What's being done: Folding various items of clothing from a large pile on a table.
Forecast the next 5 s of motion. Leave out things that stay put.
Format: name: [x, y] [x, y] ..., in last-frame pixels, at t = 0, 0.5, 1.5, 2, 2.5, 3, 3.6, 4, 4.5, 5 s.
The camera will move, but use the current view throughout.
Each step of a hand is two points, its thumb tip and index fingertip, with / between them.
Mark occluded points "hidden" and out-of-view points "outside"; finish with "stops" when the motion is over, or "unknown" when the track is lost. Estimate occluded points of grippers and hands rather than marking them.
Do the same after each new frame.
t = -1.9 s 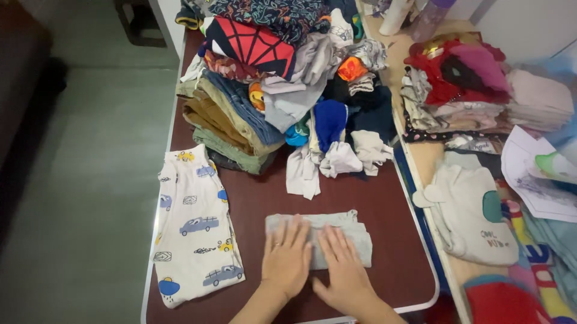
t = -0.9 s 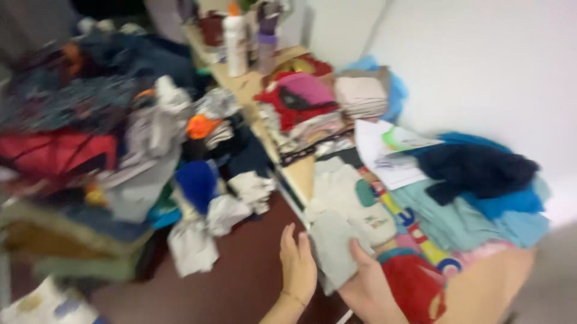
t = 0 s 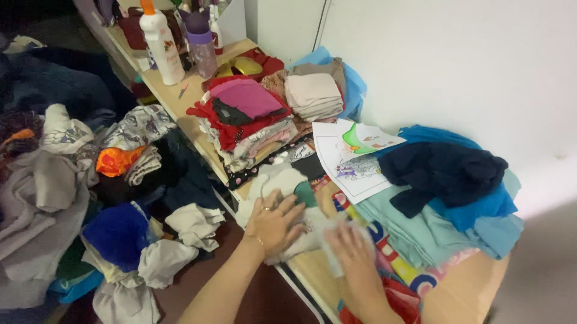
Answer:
light grey folded garment: [347, 245] [371, 293] [383, 292] [367, 292] stops
small white undershirt: [124, 300] [124, 300] [124, 300] [124, 300] [123, 321] outside outside outside outside outside
red and teal folded underwear: [397, 302] [397, 302] outside hidden hidden hidden hidden hidden hidden outside
cream top with green patch and lettering: [281, 207] [311, 229] [310, 234] stops
left hand: [301, 232]/[303, 209] [344, 253]/[338, 224] [390, 318]/[395, 284] outside/[81, 318] outside outside outside outside outside outside/[277, 313]
right hand: [347, 269]/[332, 230] outside/[356, 292] outside/[442, 304] [233, 317]/[237, 289] outside outside outside outside outside outside/[305, 319]

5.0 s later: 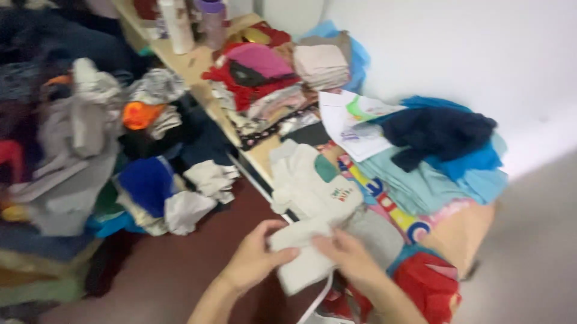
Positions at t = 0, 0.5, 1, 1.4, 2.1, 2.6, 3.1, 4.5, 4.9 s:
small white undershirt: [305, 252] [374, 233] hidden hidden hidden hidden [355, 247] [355, 247] hidden
small white garment: [188, 212] [188, 212] [186, 211] [191, 244] [225, 255] [199, 290] [192, 280] [229, 274] [376, 236]
left hand: [296, 256]/[290, 232] [373, 266]/[376, 235] [198, 251]/[189, 236] [145, 267]/[142, 263] [187, 277]/[178, 267] outside/[121, 309] [122, 317]/[116, 309] [200, 273]/[206, 269] [353, 228]/[349, 215]
right hand: [318, 244]/[312, 243] [384, 214]/[388, 208] [186, 227]/[187, 203] [180, 239]/[168, 237] [205, 237]/[211, 226] [217, 266]/[210, 245] [199, 249]/[199, 244] [224, 266]/[216, 268] [389, 225]/[389, 219]

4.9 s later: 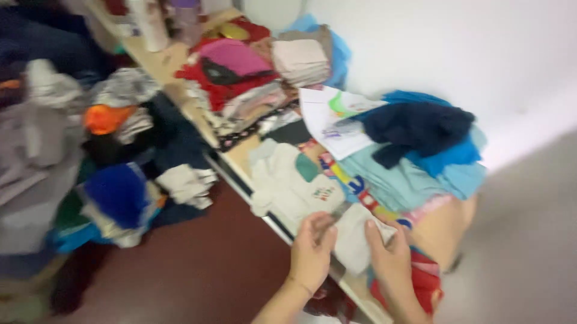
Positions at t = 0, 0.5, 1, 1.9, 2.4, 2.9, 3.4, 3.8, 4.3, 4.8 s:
small white garment: [358, 237] [382, 231] hidden hidden hidden hidden hidden hidden hidden hidden
white tank top: [186, 185] [186, 185] [179, 177] [130, 262] [122, 208] [165, 295] [156, 310] [99, 277] [164, 304] [149, 312]
left hand: [331, 233]/[328, 218] [333, 242]/[330, 210] [136, 255]/[135, 244] [118, 302]/[28, 281] [75, 260]/[79, 254] outside/[114, 317] outside outside outside outside/[114, 316]
right hand: [368, 227]/[370, 220] [334, 201]/[337, 184] [166, 199]/[180, 183] [109, 242]/[112, 250] [90, 179]/[82, 191] [220, 279]/[221, 279] [189, 268]/[193, 263] [169, 250]/[157, 230] [191, 260]/[196, 255] outside/[140, 293]

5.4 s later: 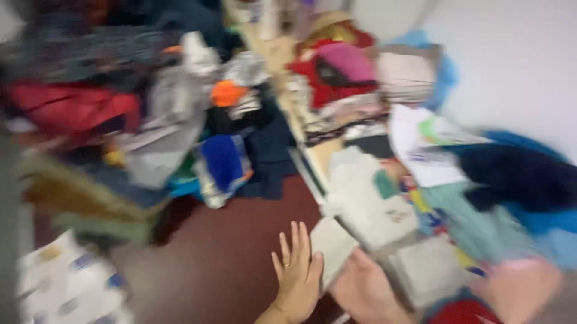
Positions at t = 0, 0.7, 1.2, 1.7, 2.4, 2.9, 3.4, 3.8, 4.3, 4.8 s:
white tank top: [332, 248] hidden hidden hidden [438, 260] stops
royal blue and cream bundle of folded underwear: [223, 167] [223, 167] [219, 155] [238, 194] [314, 226] outside outside hidden hidden hidden
turquoise shorts with orange waistband: [185, 187] [185, 187] [185, 187] [185, 187] [185, 187] [185, 187] [185, 187] [185, 187] [212, 187] [242, 221]
left hand: [316, 255]/[299, 226] [311, 224]/[301, 203] [187, 217]/[182, 208] [226, 199]/[236, 185] [308, 227]/[318, 219] outside/[488, 321] outside [348, 244]/[355, 226] [205, 231]/[197, 217] [231, 235]/[195, 203]
right hand: [345, 262]/[328, 250] [351, 245]/[351, 224] [202, 187]/[223, 145] [246, 217]/[246, 195] [326, 251]/[327, 221] [543, 317]/[531, 314] outside [394, 243]/[402, 227] [213, 179]/[223, 154] [239, 211]/[231, 200]

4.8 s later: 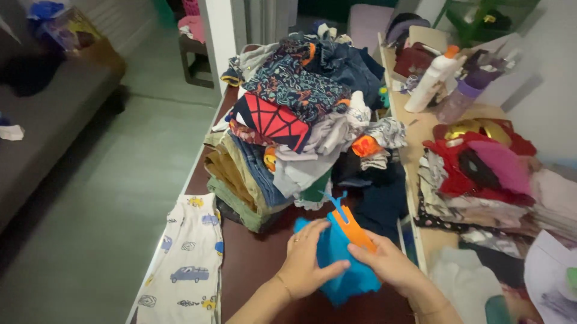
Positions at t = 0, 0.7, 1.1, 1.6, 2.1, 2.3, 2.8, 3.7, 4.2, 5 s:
turquoise shorts with orange waistband: [341, 256] [338, 287] [334, 316] [331, 291] [340, 279] [358, 291] outside outside outside outside
left hand: [340, 262]/[324, 221] [312, 299]/[322, 287] outside/[317, 319] outside/[312, 288] [325, 273]/[295, 256] [331, 279]/[320, 269] outside outside outside [343, 242]/[340, 227]
right hand: [351, 246]/[343, 233] outside/[355, 310] outside [346, 318]/[345, 303] [322, 315]/[337, 268] outside/[355, 288] outside outside outside [357, 252]/[364, 235]

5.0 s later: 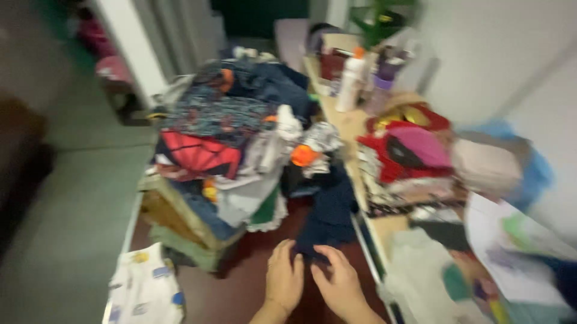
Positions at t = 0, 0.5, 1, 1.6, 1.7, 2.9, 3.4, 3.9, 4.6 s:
dark green folded garment: [264, 209] [268, 213] [303, 271] outside outside hidden hidden hidden hidden
dark navy garment: [328, 216] [328, 216] [328, 216] [328, 216] [328, 216] [326, 225] [340, 284] [326, 292] [313, 235]
left hand: [300, 257]/[295, 242] [246, 246]/[246, 240] [300, 265]/[295, 251] outside outside [264, 258]/[264, 254] [306, 257]/[291, 223] [271, 280]/[262, 262] [232, 266]/[240, 252]
right hand: [315, 263]/[319, 243] [266, 210]/[262, 206] [310, 268]/[305, 258] outside outside [330, 192]/[355, 177] [342, 265]/[335, 267] [338, 276]/[331, 273] [394, 240]/[367, 216]

